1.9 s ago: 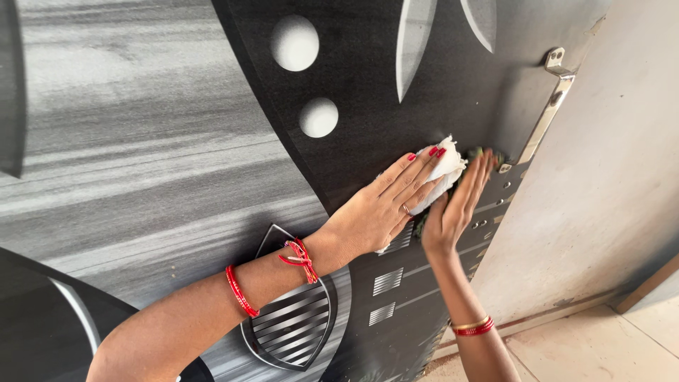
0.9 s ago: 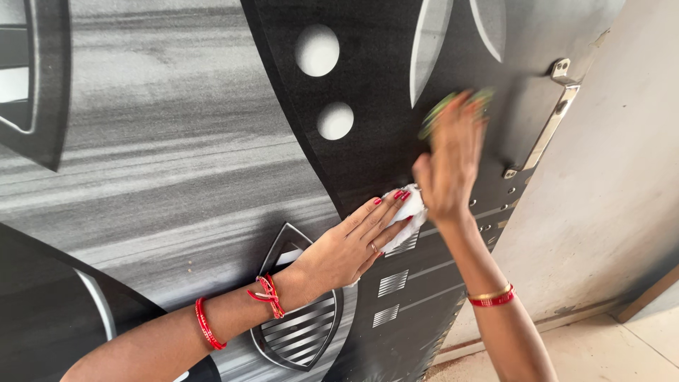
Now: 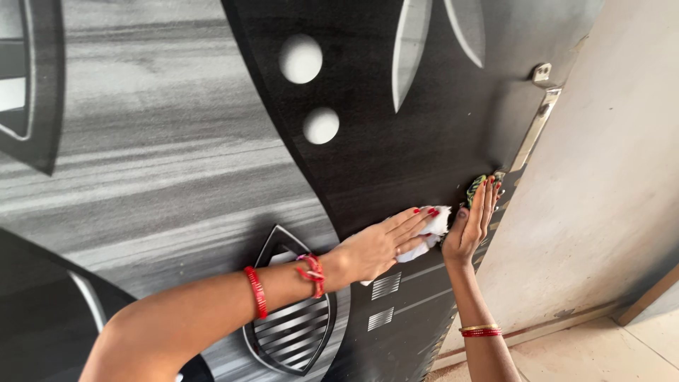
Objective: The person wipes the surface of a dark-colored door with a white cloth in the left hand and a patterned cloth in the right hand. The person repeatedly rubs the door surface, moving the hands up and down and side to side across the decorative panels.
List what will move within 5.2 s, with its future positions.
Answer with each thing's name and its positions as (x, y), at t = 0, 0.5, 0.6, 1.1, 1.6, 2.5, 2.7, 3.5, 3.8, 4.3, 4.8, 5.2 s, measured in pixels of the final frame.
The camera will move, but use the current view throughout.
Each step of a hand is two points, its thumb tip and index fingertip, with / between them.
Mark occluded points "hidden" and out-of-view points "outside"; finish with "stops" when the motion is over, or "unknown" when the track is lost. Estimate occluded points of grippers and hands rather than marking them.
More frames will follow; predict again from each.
white cloth: (429, 230) (387, 156) (364, 194) (333, 229) (270, 246) (251, 260) (250, 268) (198, 330) (165, 361) (198, 319) outside outside
green patterned cloth: (477, 191) (495, 206) (488, 205) (380, 197) (466, 223) (448, 200) (370, 200) (305, 253) (219, 301) (256, 306) (231, 308) (111, 278)
left hand: (403, 258)/(438, 228) (369, 204)/(390, 148) (350, 236)/(369, 186) (320, 271)/(331, 225) (267, 284)/(266, 239) (250, 297)/(249, 255) (246, 304)/(245, 262) (222, 348)/(193, 319) (207, 364)/(160, 356) (209, 343)/(198, 312) outside outside
right hand: (467, 208)/(484, 184) (500, 199)/(524, 187) (492, 197)/(519, 189) (365, 227)/(375, 194) (468, 216)/(492, 211) (431, 204)/(464, 188) (340, 227)/(370, 196) (272, 278)/(300, 249) (198, 332)/(200, 302) (213, 343)/(229, 313) (195, 334)/(227, 299) (81, 332)/(93, 277)

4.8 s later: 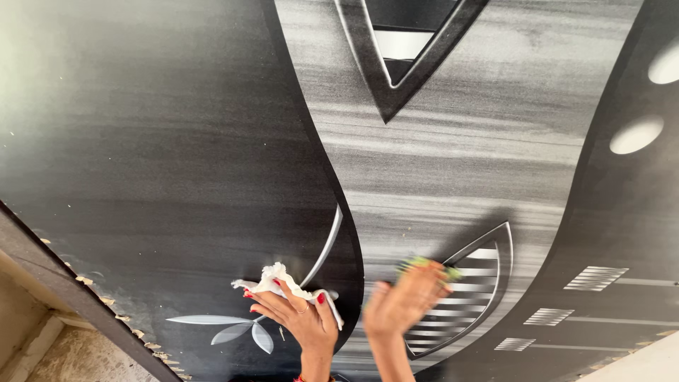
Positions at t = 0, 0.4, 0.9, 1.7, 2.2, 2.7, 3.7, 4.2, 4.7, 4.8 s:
white cloth: (284, 286) (285, 286) (330, 279) (421, 276) (495, 288) (332, 220) (296, 284) (339, 245) (135, 176) (89, 190)
green patterned cloth: (426, 271) (356, 207) (464, 273) (523, 235) (617, 274) (581, 308) (347, 231) (398, 263) (412, 273) (411, 276)
left hand: (319, 294)/(277, 280) (324, 296)/(295, 281) (362, 294)/(340, 271) (434, 297)/(439, 273) (484, 315)/(510, 294) (372, 247)/(340, 213) (328, 295)/(299, 278) (345, 266)/(333, 235) (188, 208)/(132, 167) (157, 211)/(89, 179)
right hand: (387, 279)/(425, 261) (324, 242)/(344, 201) (428, 281)/(465, 264) (482, 253)/(516, 224) (579, 280)/(628, 269) (552, 309)/(593, 304) (319, 257)/(308, 231) (366, 283)/(383, 259) (380, 288)/(402, 264) (379, 287)/(404, 265)

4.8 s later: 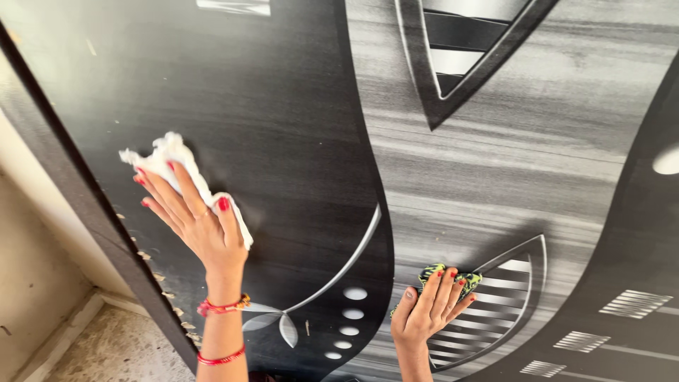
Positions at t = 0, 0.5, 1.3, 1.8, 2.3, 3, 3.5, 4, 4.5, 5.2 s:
white cloth: (175, 170) (299, 194) (418, 261) (316, 273) (320, 272) (516, 148) (321, 244) (349, 263) (351, 268) (358, 269)
green patterned cloth: (446, 280) (400, 275) (482, 294) (417, 278) (594, 147) (531, 293) (476, 280) (668, 263) (537, 242) outside
left hand: (225, 194)/(176, 161) (305, 219)/(305, 182) (406, 287)/(426, 257) (343, 291)/(315, 266) (342, 290)/(317, 266) (497, 200)/(510, 143) (354, 263)/(320, 234) (378, 282)/(345, 256) (383, 287)/(348, 262) (384, 288)/(352, 262)
right hand: (413, 288)/(439, 269) (374, 290)/(389, 267) (451, 304)/(479, 284) (385, 291)/(406, 267) (510, 173)/(581, 133) (494, 298)/(540, 286) (430, 286)/(468, 269) (619, 261)/outside (489, 257)/(538, 230) (660, 254)/outside

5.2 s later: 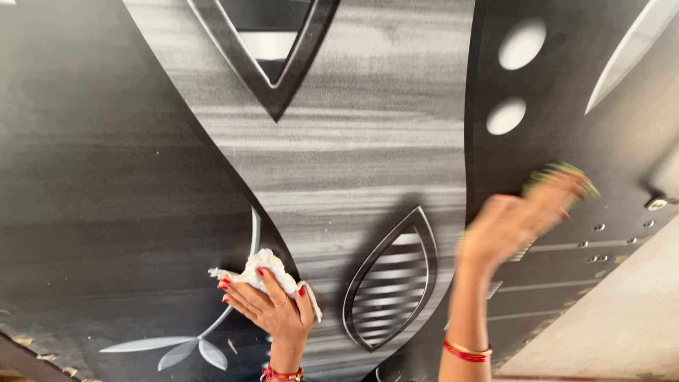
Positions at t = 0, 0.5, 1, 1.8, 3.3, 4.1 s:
white cloth: (267, 274) (268, 277) (285, 273) (169, 149) (301, 288) (387, 194)
green patterned cloth: (554, 185) (326, 150) (558, 216) (472, 273) (475, 128) (499, 268)
left hand: (299, 285)/(259, 269) (299, 286)/(259, 272) (319, 285)/(282, 265) (241, 184)/(159, 144) (327, 298)/(294, 284) (396, 229)/(391, 188)
right hand: (509, 197)/(559, 181) (322, 205)/(300, 169) (526, 218)/(577, 204) (444, 280)/(482, 265) (433, 175)/(463, 128) (468, 274)/(505, 261)

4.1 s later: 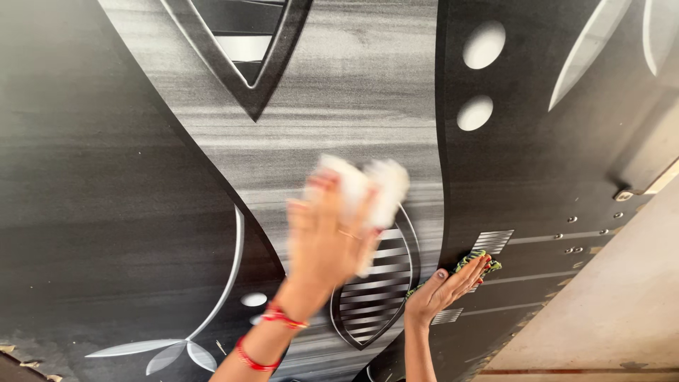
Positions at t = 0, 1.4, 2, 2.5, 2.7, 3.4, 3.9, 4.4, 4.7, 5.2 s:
white cloth: (364, 193) (371, 264) (194, 274) (204, 283) (211, 281) (444, 158) (385, 204) (333, 240) (261, 238) (189, 268)
green patterned cloth: (473, 265) (440, 279) (400, 285) (240, 233) (325, 150) (470, 215) (533, 232) (509, 63) (362, 206) (197, 156)
left hand: (373, 228)/(367, 187) (377, 285)/(373, 257) (239, 279)/(177, 270) (255, 292)/(200, 283) (255, 289)/(204, 279) (419, 213)/(440, 156) (379, 244)/(385, 199) (336, 273)/(335, 234) (282, 270)/(260, 226) (230, 287)/(178, 259)
right hand: (444, 272)/(480, 259) (410, 285)/(442, 273) (367, 294)/(401, 278) (208, 269)/(182, 240) (287, 194)/(298, 148) (433, 233)/(473, 208) (491, 240)/(533, 221) (480, 113)/(479, 66) (329, 252)/(290, 231) (190, 216)/(119, 201)

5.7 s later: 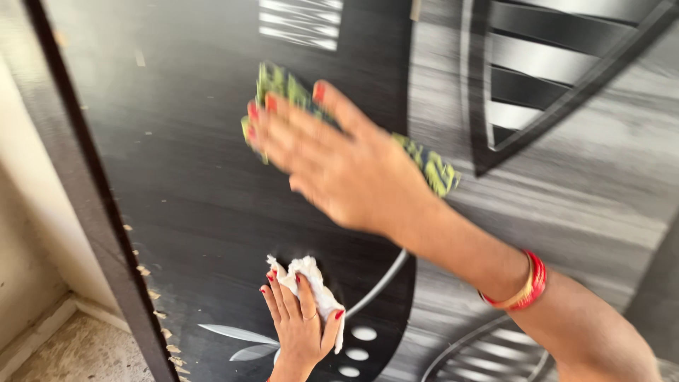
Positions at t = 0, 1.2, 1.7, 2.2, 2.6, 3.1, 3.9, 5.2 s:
white cloth: (306, 284) (173, 152) (132, 122) (159, 54) (313, 202) (205, 84) (395, 276) (317, 130)
green patterned cloth: (329, 119) (267, 104) (281, 146) (353, 115) (368, 116) (475, 128) (277, 98) (406, 204)
left hand: (338, 309)/(296, 276) (219, 188)/(170, 143) (182, 154)/(124, 109) (192, 97)/(132, 22) (323, 233)/(315, 183) (239, 129)/(182, 66) (404, 304)/(397, 265) (325, 168)/(317, 112)
right hand: (298, 186)/(256, 139) (224, 171)/(174, 123) (245, 204)/(201, 161) (307, 175)/(271, 138) (324, 161)/(288, 119) (419, 176)/(406, 125) (236, 149)/(198, 107) (381, 246)/(356, 210)

